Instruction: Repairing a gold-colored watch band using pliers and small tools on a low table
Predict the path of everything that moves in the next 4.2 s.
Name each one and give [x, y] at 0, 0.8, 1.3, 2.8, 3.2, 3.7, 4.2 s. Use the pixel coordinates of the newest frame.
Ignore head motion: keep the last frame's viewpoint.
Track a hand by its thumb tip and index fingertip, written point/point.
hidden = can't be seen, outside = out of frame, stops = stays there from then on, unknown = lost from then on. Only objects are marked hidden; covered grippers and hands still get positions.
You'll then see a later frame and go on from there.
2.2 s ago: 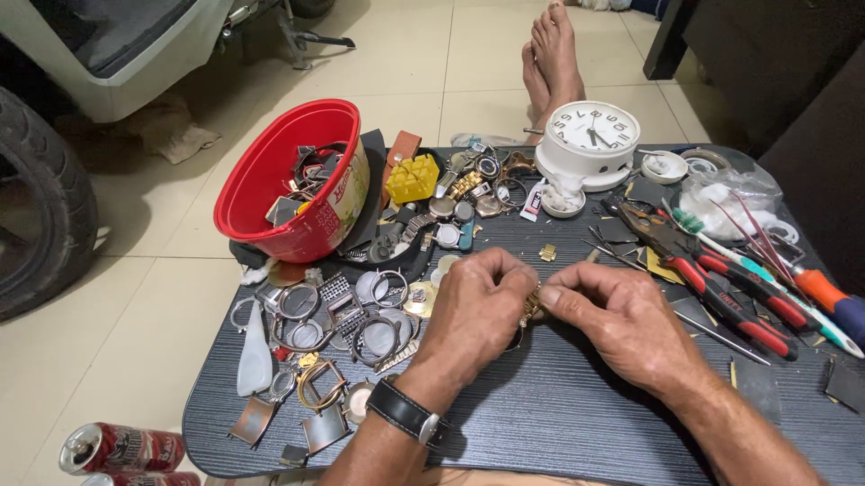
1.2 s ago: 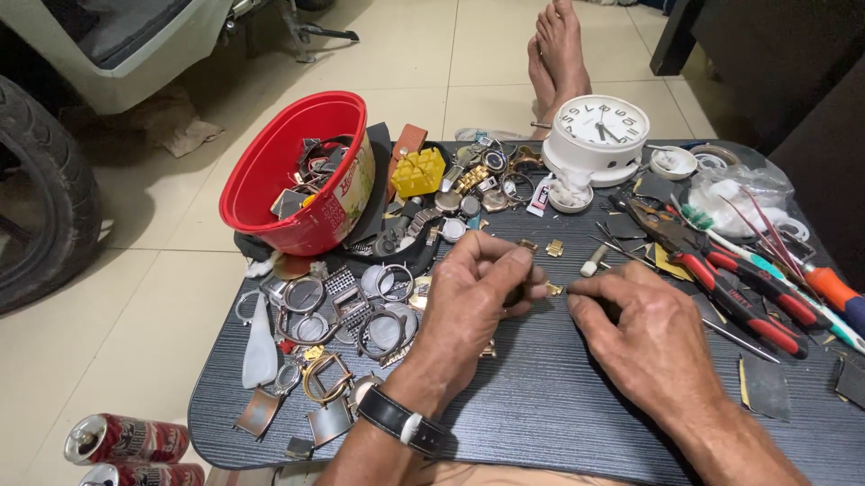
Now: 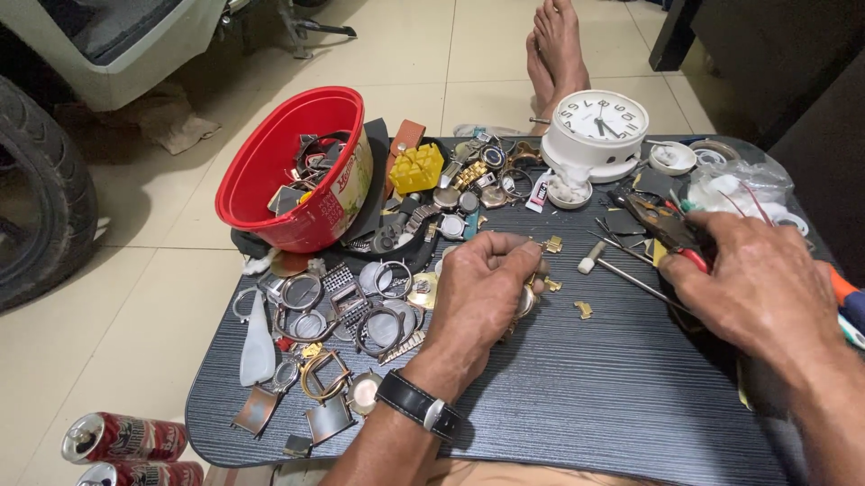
gold metal-band wristwatch: [526, 297] [522, 287] [523, 291] [511, 296] [511, 295] [511, 298] [509, 302]
red and black pliers: [680, 246] [655, 317] [629, 332] [634, 345] [647, 347] stops
left hand: [536, 253]/[538, 253] [531, 239]/[538, 242] [539, 241]/[548, 255] [542, 247]/[546, 266] [539, 245]/[547, 261] [541, 249]/[544, 271] [541, 257]/[545, 278]
right hand: [674, 266]/[704, 227] [652, 327]/[615, 263] [648, 346]/[601, 284] [648, 359]/[589, 310] [655, 340]/[614, 328] [661, 343]/[608, 321] [656, 342]/[601, 315]

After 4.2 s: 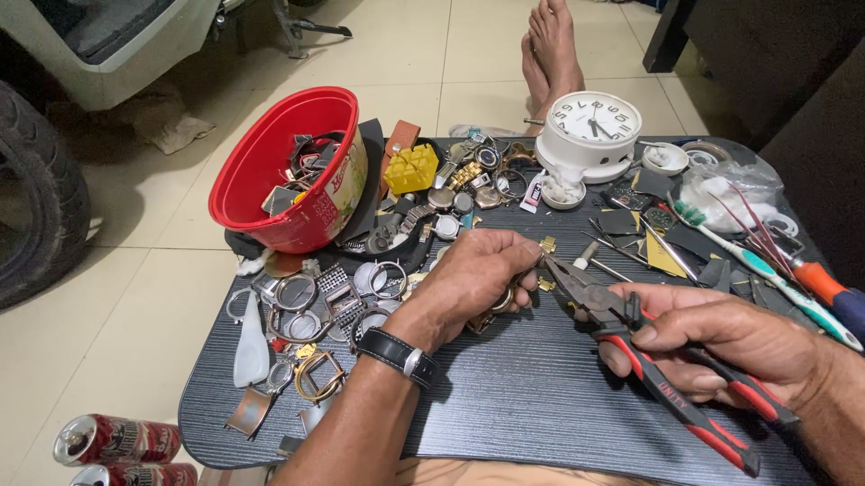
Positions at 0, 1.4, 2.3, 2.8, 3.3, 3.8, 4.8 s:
gold metal-band wristwatch: [501, 300] [515, 300] [515, 299] [513, 257] [506, 312] [512, 291] [507, 286]
red and black pliers: [635, 339] [622, 334] [631, 337] [700, 222] [686, 227] [696, 251] [696, 251]
left hand: [533, 255]/[537, 276] [537, 245]/[541, 271] [541, 250]/[544, 266] [546, 267]/[532, 245] [509, 226]/[522, 245] [516, 234]/[522, 260] [519, 246]/[528, 256]
right hand: [646, 338]/[593, 312] [601, 331]/[591, 328] [617, 334]/[610, 343] [685, 247]/[714, 210] [669, 235]/[693, 202] [539, 267]/[535, 254] [592, 261]/[587, 250]

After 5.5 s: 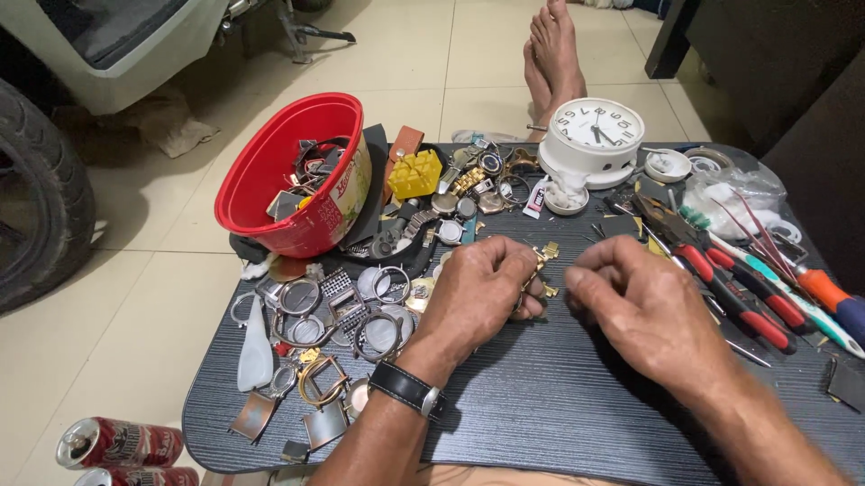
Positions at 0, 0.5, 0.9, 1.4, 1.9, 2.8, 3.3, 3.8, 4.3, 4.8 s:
gold metal-band wristwatch: [527, 282] [544, 285] [552, 282] [555, 283] [554, 288] [540, 284] [545, 283] [549, 274] stops
small gold band link: [571, 293] [562, 275] [566, 270] [566, 274] hidden hidden hidden hidden hidden hidden
left hand: [530, 261]/[540, 276] [541, 270]/[543, 291] [548, 276]/[546, 298] [548, 278]/[547, 299] [550, 277]/[545, 302] [530, 270]/[549, 281] [538, 276]/[547, 290] [539, 276]/[543, 285] [545, 276]/[545, 284] [542, 285]/[548, 288]
right hand: [575, 284]/[578, 286] [582, 281]/[575, 271] [582, 276]/[570, 257] [580, 278]/[566, 264] [577, 273]/[582, 255] [565, 274]/[564, 259] [566, 281]/[561, 268] stops

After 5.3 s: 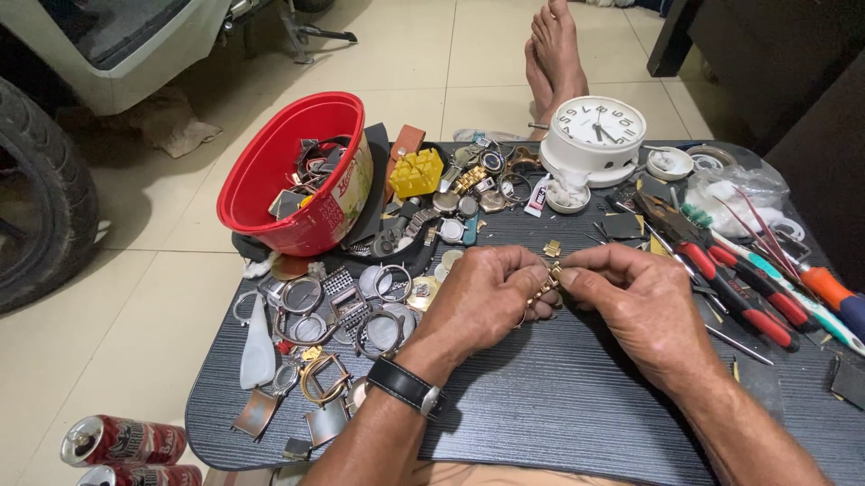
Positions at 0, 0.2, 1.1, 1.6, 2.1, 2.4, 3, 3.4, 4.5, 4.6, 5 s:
left hand: [542, 276]/[549, 290] [539, 277]/[548, 293] [542, 277]/[549, 291] [540, 285]/[547, 291] [542, 283]/[551, 286] [542, 282]/[548, 293] [542, 283]/[546, 298] [545, 291]/[546, 300] [530, 296]/[534, 294] [533, 295]/[530, 297] [533, 308]/[532, 307]
right hand: [569, 284]/[562, 272] [569, 285]/[561, 274] [569, 286]/[563, 275] [567, 290]/[571, 263] [568, 286]/[561, 266] [571, 288]/[556, 259] [569, 291]/[555, 271] [567, 298]/[564, 273] [559, 303]/[547, 289] [558, 302]/[546, 290] [558, 314]/[547, 295]

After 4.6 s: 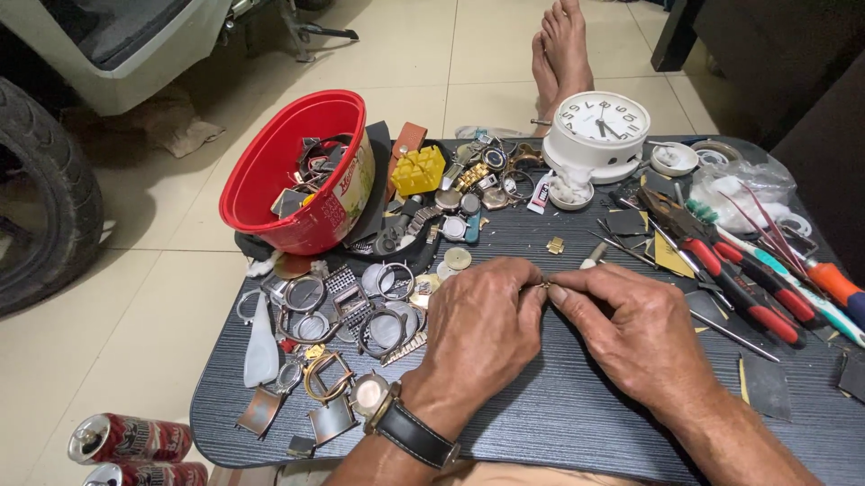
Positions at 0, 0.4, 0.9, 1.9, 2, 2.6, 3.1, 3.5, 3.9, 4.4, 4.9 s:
gold metal-band wristwatch: [543, 286] [543, 297] [545, 297] hidden hidden [533, 297] [536, 325] [524, 335] [524, 300] [496, 367] [499, 364]
small gold band link: hidden hidden [555, 283] hidden hidden [570, 295] stops
left hand: [536, 294]/[533, 296] [536, 307]/[534, 306] [538, 309]/[541, 301] [537, 278]/[543, 278] [540, 272]/[552, 277] [542, 265]/[550, 256] [560, 284]/[565, 291] [554, 288]/[560, 295] [571, 302]/[559, 306] [536, 261]/[552, 274] [539, 252]/[552, 273]
right hand: [560, 301]/[548, 288] [561, 313]/[549, 294] [563, 316]/[557, 270] [586, 300]/[577, 289] [583, 299]/[574, 294] [608, 284]/[606, 265] [581, 289]/[577, 276] [580, 293]/[580, 278] [584, 288]/[583, 275] [689, 267]/[753, 247] [694, 276]/[742, 240]

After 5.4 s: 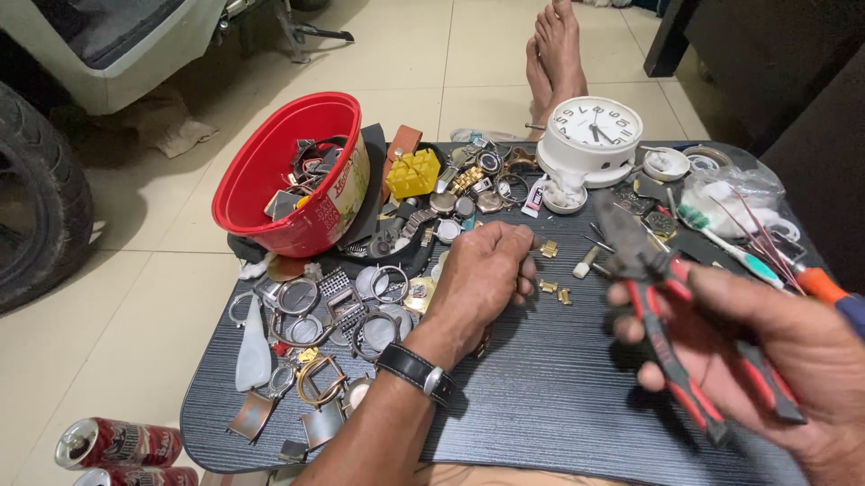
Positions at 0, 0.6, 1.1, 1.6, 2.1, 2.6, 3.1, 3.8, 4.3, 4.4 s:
red and black pliers: [661, 294] [616, 322] [623, 331] [625, 346] [613, 337] [613, 333] [612, 330] stops
left hand: [529, 234]/[537, 256] [531, 239]/[533, 262] [539, 244]/[537, 274] [544, 249]/[540, 282] [539, 245]/[527, 279] [540, 244]/[530, 278] [538, 243]/[532, 273] stops
right hand: [705, 277]/[626, 261] [654, 353]/[584, 317] [657, 350]/[593, 324] [638, 322]/[601, 345] [589, 339]/[602, 378] [596, 339]/[602, 360] [606, 335]/[603, 352] [584, 340]/[590, 358] [600, 334]/[593, 352] [584, 338]/[595, 364]

